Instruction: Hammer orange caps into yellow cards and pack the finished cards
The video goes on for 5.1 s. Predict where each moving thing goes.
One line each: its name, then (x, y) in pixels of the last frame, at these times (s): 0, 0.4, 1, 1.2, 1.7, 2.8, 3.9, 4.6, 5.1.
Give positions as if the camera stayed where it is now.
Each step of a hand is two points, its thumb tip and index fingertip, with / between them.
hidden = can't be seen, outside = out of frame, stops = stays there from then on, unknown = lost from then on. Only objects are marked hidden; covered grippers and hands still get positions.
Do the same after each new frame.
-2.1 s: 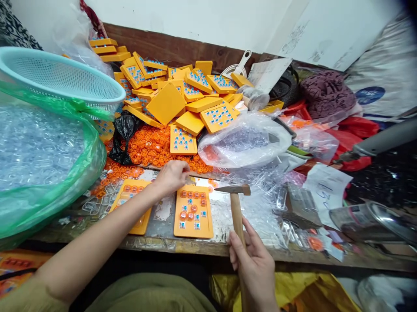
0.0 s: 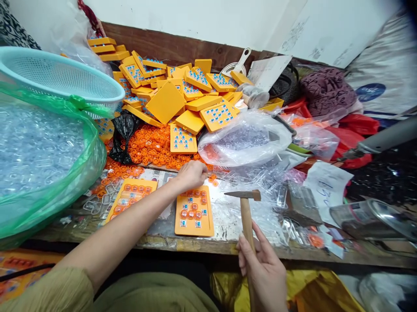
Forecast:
wooden-handled hammer: (247, 231) (249, 231) (224, 244) (215, 249) (211, 250) (213, 229) (209, 233) stops
yellow card with orange caps: (194, 211) (194, 211) (194, 211) (194, 211) (194, 211) (187, 210) (184, 220) (186, 222) (186, 217)
small orange cap: hidden hidden (186, 218) (184, 222) (183, 224) (182, 227) (174, 242) (176, 251) (177, 239)
right hand: (240, 235)/(251, 221) (241, 237)/(253, 221) (226, 263)/(227, 241) (222, 273)/(218, 246) (220, 276)/(213, 247) (204, 205)/(203, 192) (218, 172)/(213, 170) (196, 229)/(208, 204) (223, 187)/(215, 179)

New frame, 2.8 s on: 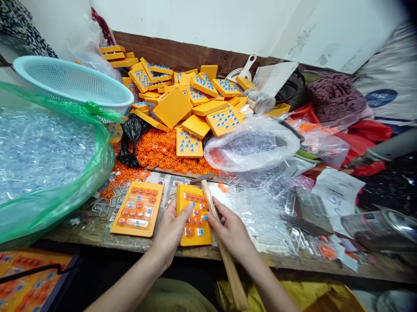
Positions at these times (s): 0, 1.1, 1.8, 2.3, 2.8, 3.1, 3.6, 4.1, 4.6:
wooden-handled hammer: (220, 236) (214, 252) stops
yellow card with orange caps: (194, 215) (191, 225) (195, 228) (194, 222) (192, 217) (193, 214) stops
small orange cap: (188, 232) (181, 248) (184, 257) (184, 245) (182, 235) (183, 233) hidden hidden hidden
left hand: (196, 203)/(193, 197) (183, 217)/(179, 203) (187, 226)/(187, 207) (186, 215)/(182, 198) (186, 216)/(180, 196) (197, 241)/(184, 195) (198, 229)/(177, 195) (197, 234)/(174, 196) (197, 234)/(173, 196)
right hand: (210, 210)/(209, 197) (227, 178)/(221, 176) (204, 235)/(215, 209) (230, 193)/(222, 185) (236, 184)/(227, 179) (214, 241)/(200, 230) (212, 230)/(216, 202) (206, 227)/(204, 196) (205, 226)/(206, 200)

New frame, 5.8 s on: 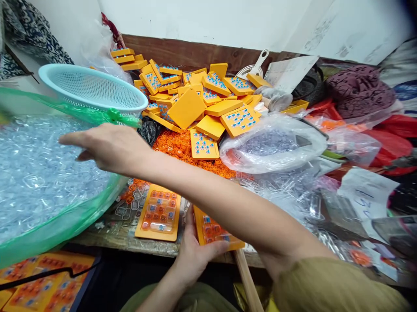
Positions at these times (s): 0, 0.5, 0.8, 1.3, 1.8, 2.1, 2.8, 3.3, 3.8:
yellow card with orange caps: (217, 225) (219, 224) (222, 227) (221, 229) (220, 225) (222, 227) (222, 228) (223, 232) (226, 234)
left hand: (226, 242)/(199, 201) (207, 217)/(199, 200) (205, 221)/(203, 205) (204, 226)/(202, 208) (202, 216)/(200, 204) (203, 215)/(202, 206) (206, 218)/(206, 204) (208, 219)/(207, 208) (213, 220)/(210, 208)
right hand: (92, 153)/(67, 139) (220, 221)/(219, 217) (225, 235)/(220, 231) (216, 230)/(246, 194) (244, 192)/(241, 182) (261, 183)/(248, 177) (243, 222)/(230, 213) (234, 224)/(222, 211) (231, 218)/(227, 198)

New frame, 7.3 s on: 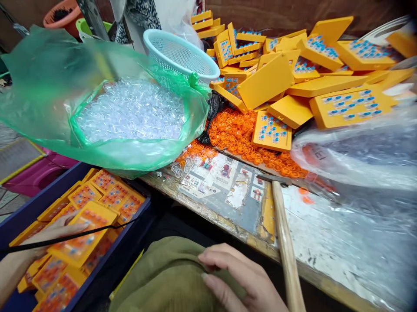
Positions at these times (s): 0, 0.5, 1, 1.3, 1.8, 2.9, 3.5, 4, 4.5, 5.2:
wooden-handled hammer: (285, 241) (285, 241) (285, 241) (285, 241) (285, 241) (285, 241) (367, 226) (329, 223) (333, 224) (358, 225)
yellow card with blue studs: (352, 106) (352, 106) (352, 106) (358, 97) (297, 151) (212, 181) stops
yellow card with blue studs: (291, 111) (291, 111) (291, 111) (291, 111) (291, 111) (264, 205) (279, 207) (282, 210) stops
small orange cap: hidden hidden hidden hidden hidden hidden hidden (270, 171) (261, 186) (257, 188)

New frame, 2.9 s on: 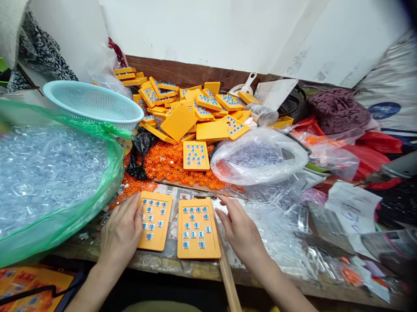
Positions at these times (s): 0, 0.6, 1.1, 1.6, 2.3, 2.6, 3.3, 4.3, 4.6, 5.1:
wooden-handled hammer: (224, 260) (248, 225) (233, 231) (234, 231) (238, 230) (239, 233) (236, 239) (254, 234) (253, 234) (250, 237)
yellow card with blue studs: (198, 228) (208, 226) (209, 230) stops
small orange cap: hidden hidden (198, 193) (195, 209) stops
small orange cap: hidden hidden hidden hidden hidden hidden hidden hidden (206, 197) (206, 212)
left hand: (141, 206)/(139, 194) (207, 258)/(199, 203) (199, 194)/(204, 194) (196, 210)/(200, 213) (198, 205)/(200, 199) (198, 198)/(204, 200) (201, 212)/(204, 190) (204, 186)/(208, 189) (206, 198)/(210, 201) (207, 213)/(210, 195)
right hand: (220, 214)/(217, 200) (240, 246)/(240, 228) (225, 245)/(226, 238) (227, 248)/(227, 239) (241, 248)/(237, 223) (238, 245)/(236, 224) (234, 256)/(235, 235) (248, 246)/(257, 231) (248, 249)/(255, 232) (251, 258)/(251, 235)

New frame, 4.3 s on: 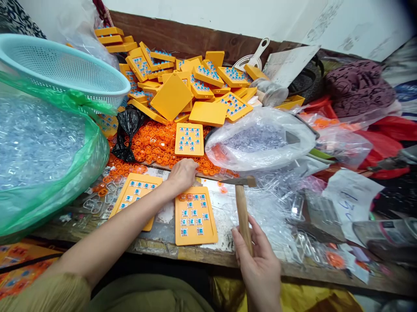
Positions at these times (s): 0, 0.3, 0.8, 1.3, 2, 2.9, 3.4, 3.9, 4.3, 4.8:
wooden-handled hammer: (243, 218) (242, 218) (238, 223) (238, 218) (241, 222) (246, 222) (243, 225) (238, 234) (240, 236) (248, 233)
small orange cap: hidden (197, 181) (196, 196) stops
left hand: (196, 170)/(199, 173) (196, 182)/(200, 185) (196, 197)/(201, 179) (184, 172)/(190, 171) (204, 195)/(208, 196) (192, 165)/(197, 164) (207, 205)/(209, 207) (210, 209)/(210, 200) (204, 203)/(207, 203) (206, 204)/(208, 204)
right hand: (236, 230)/(247, 216) (235, 233)/(245, 216) (237, 242)/(239, 221) (233, 232)/(238, 217) (240, 240)/(242, 220) (240, 235)/(245, 220) (240, 243)/(244, 226) (243, 257)/(241, 233) (242, 259)/(243, 237) (249, 254)/(253, 232)

